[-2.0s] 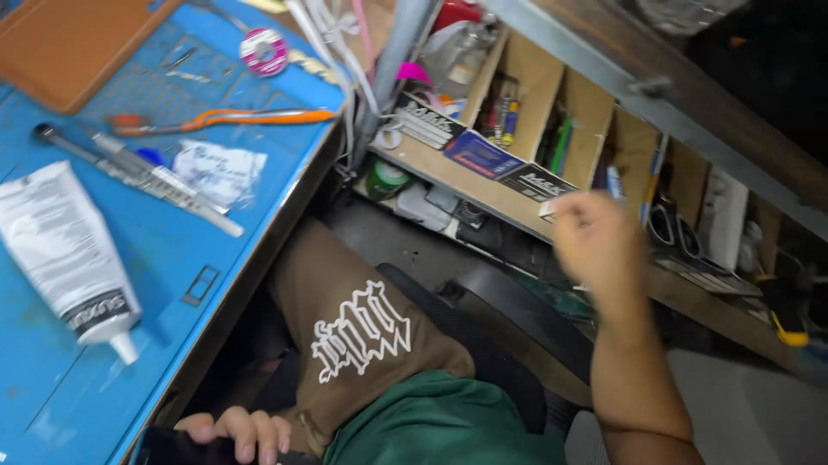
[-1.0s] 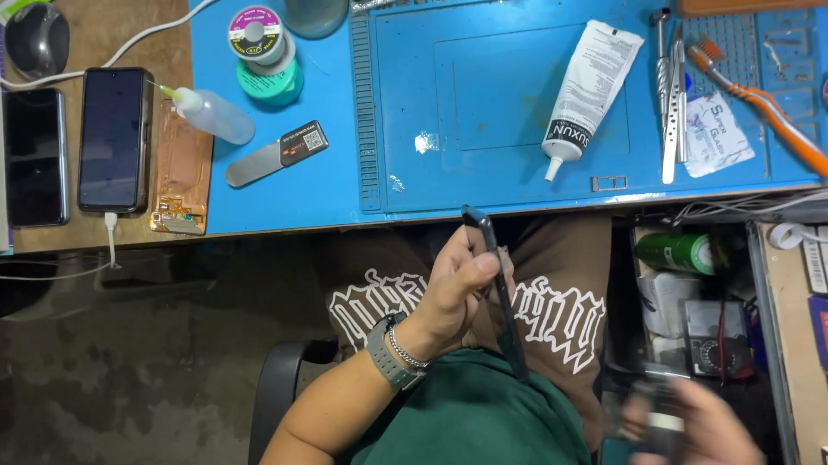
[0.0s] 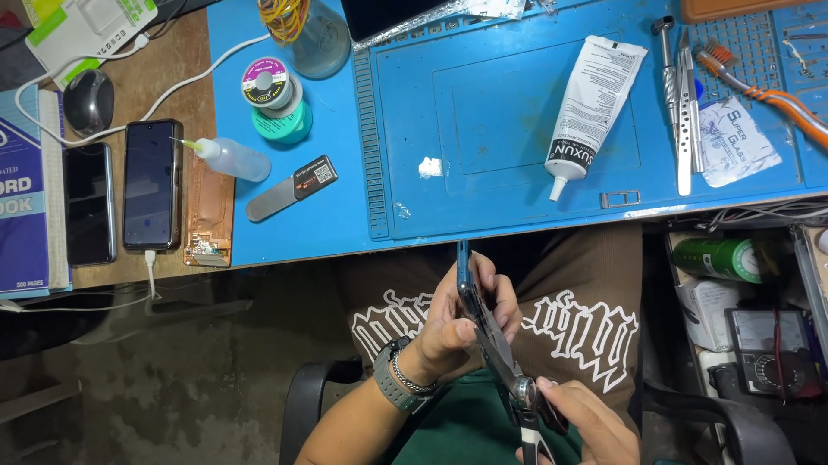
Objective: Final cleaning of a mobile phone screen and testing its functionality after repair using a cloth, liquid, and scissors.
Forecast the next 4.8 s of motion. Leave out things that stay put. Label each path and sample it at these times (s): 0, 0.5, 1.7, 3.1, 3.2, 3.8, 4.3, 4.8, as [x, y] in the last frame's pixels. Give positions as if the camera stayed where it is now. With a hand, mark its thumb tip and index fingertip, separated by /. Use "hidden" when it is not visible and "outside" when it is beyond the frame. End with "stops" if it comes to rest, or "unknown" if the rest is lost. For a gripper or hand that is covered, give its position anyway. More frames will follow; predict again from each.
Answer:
black smartphone: [484, 331] [479, 326] [444, 325] [417, 335] [413, 335] [395, 325] [416, 307] [437, 290]
scissors with black and white handles: [524, 391] [524, 385] [522, 214] [505, 187] stops
left hand: [472, 327]/[489, 288] [473, 323]/[481, 284] [416, 306]/[444, 275] [405, 349]/[405, 301] [389, 342]/[401, 298] [346, 282]/[391, 275] [374, 268]/[400, 256] [411, 275]/[408, 244]
right hand: [515, 439]/[539, 381] [523, 424]/[547, 377] [522, 261]/[542, 229] [422, 360]/[440, 351] [413, 373]/[436, 357] [428, 383]/[439, 366] [440, 359]/[452, 346] [516, 326]/[488, 283]

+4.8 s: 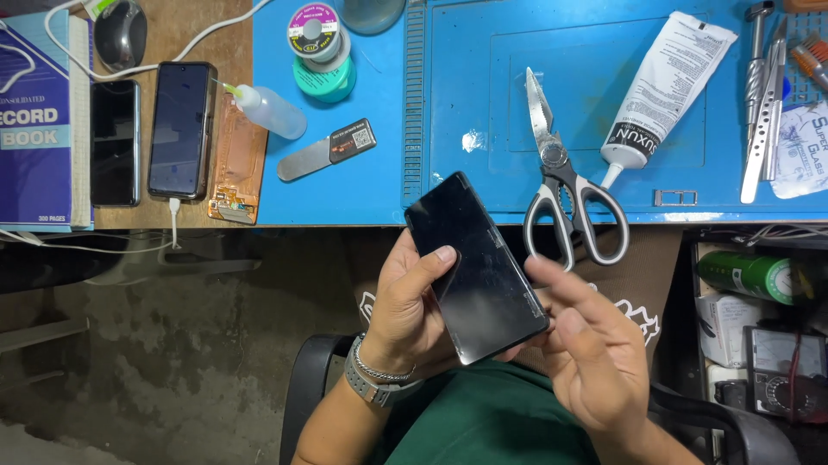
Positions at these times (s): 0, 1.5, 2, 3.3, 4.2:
black smartphone: [475, 269] [434, 322] [433, 319] [499, 356] [482, 330]
left hand: [451, 250]/[448, 218] [448, 291]/[453, 297] [442, 289]/[453, 298] [474, 353]/[491, 335] [487, 301]/[489, 292]
right hand: [562, 315]/[532, 268] [425, 381]/[449, 348] [443, 390]/[459, 371] [497, 337]/[505, 305] [479, 364]/[478, 369]

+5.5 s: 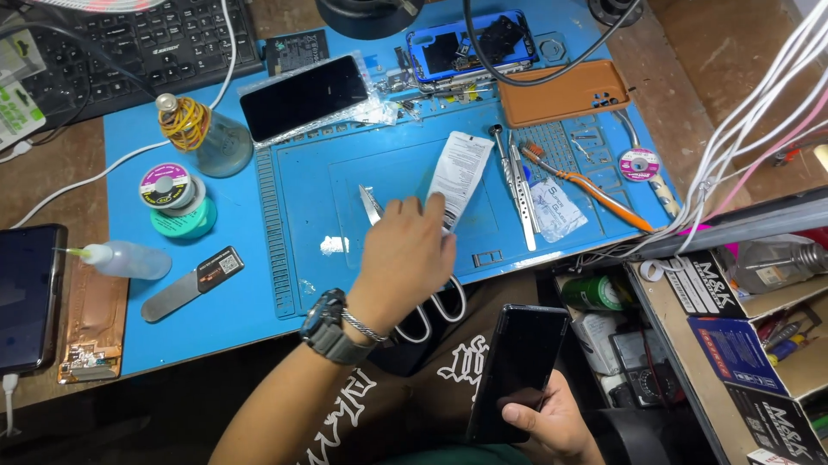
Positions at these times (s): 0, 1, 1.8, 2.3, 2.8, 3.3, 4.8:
black smartphone: [517, 375] [513, 383] [485, 394] [472, 399] [465, 398] [414, 378] [401, 350]
SIM card tray: [488, 257] [496, 254] [446, 366] [439, 371] [384, 337] [337, 309] [297, 307]
left hand: [447, 233]/[434, 205] [469, 263]/[476, 261] [436, 360]/[462, 360] [421, 375]/[447, 371] [432, 354]/[425, 352] [331, 304]/[342, 290] [290, 309]/[280, 285]
right hand: [507, 410]/[500, 388] [496, 408]/[500, 401] [482, 419]/[486, 415] [473, 420]/[466, 408] [458, 429]/[459, 426] [412, 416]/[408, 404] [397, 383]/[397, 363]

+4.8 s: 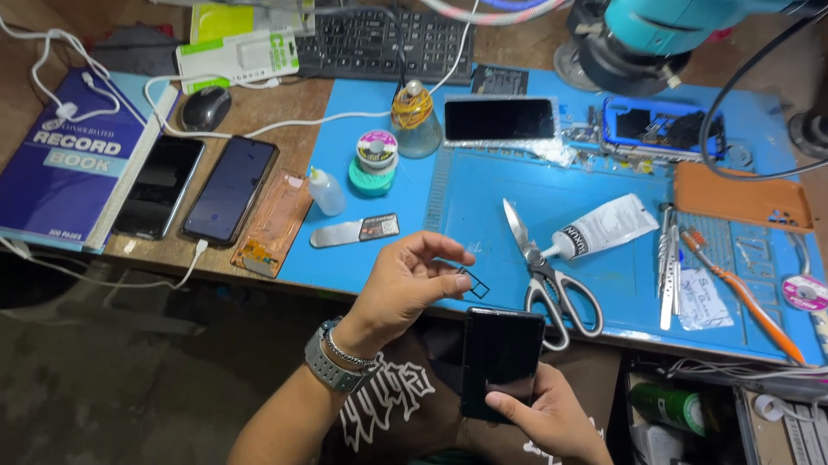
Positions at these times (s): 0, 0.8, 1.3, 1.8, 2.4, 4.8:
black smartphone: [502, 366] [499, 377] [500, 363] [477, 359] [479, 374] hidden
scissors with black and white handles: [540, 267] [540, 267] [540, 267] [540, 267] [540, 267] [602, 325]
SIM card tray: [474, 284] [481, 317] hidden hidden hidden hidden
left hand: [469, 283]/[465, 260] [480, 312]/[480, 309] [479, 346]/[493, 300] [454, 334]/[458, 299] [454, 370]/[450, 331] unknown
right hand: [491, 393]/[492, 376] [490, 407]/[493, 405] [489, 399]/[486, 376] [470, 394]/[468, 380] [477, 410]/[481, 398] [597, 350]/[620, 312]

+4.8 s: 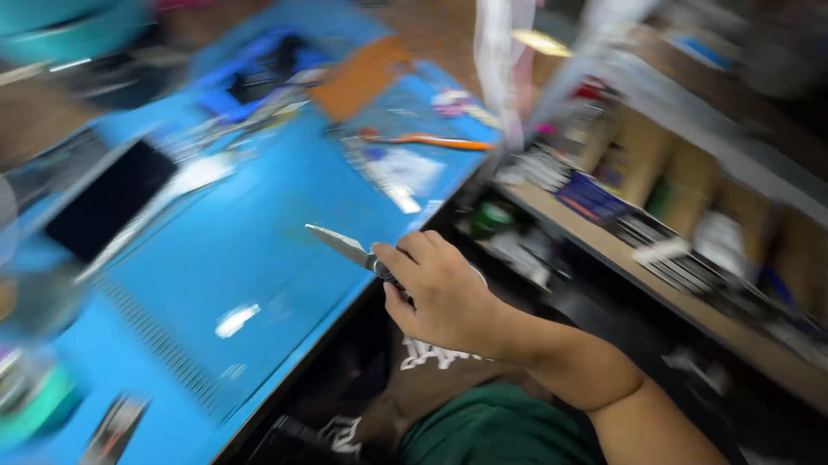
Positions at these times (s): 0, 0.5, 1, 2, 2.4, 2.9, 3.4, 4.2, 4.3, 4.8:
black smartphone: hidden hidden [345, 433] outside [203, 278] [212, 233] [211, 238] stops
scissors with black and white handles: [378, 265] [754, 278] hidden hidden hidden hidden hidden hidden hidden hidden
right hand: [396, 282]/[378, 243] [744, 261]/[759, 258] [689, 225]/[694, 210] [354, 186]/[355, 160] [232, 219]/[187, 288] [236, 189]/[185, 254] [246, 199]/[196, 254] stops

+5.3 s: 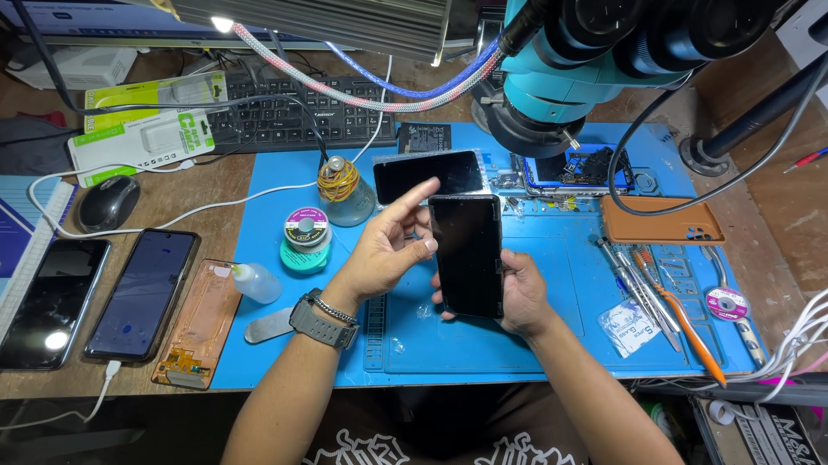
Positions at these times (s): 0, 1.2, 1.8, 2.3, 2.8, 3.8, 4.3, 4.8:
black smartphone: [467, 257] [466, 259] [468, 257] [477, 222] [452, 329] [466, 426] [437, 408] [447, 425]
left hand: [436, 243]/[434, 185] [435, 246]/[432, 189] [435, 247]/[431, 184] [536, 336]/[518, 245] [539, 341]/[520, 241] [396, 374]/[493, 360] [366, 362]/[466, 341] [387, 380]/[481, 378]
right hand: [502, 250]/[447, 260] [498, 250]/[442, 262] [500, 244]/[441, 258] [520, 227]/[461, 224] [506, 298]/[441, 302] [544, 406]/[446, 395] outside/[455, 459] outside/[417, 406]

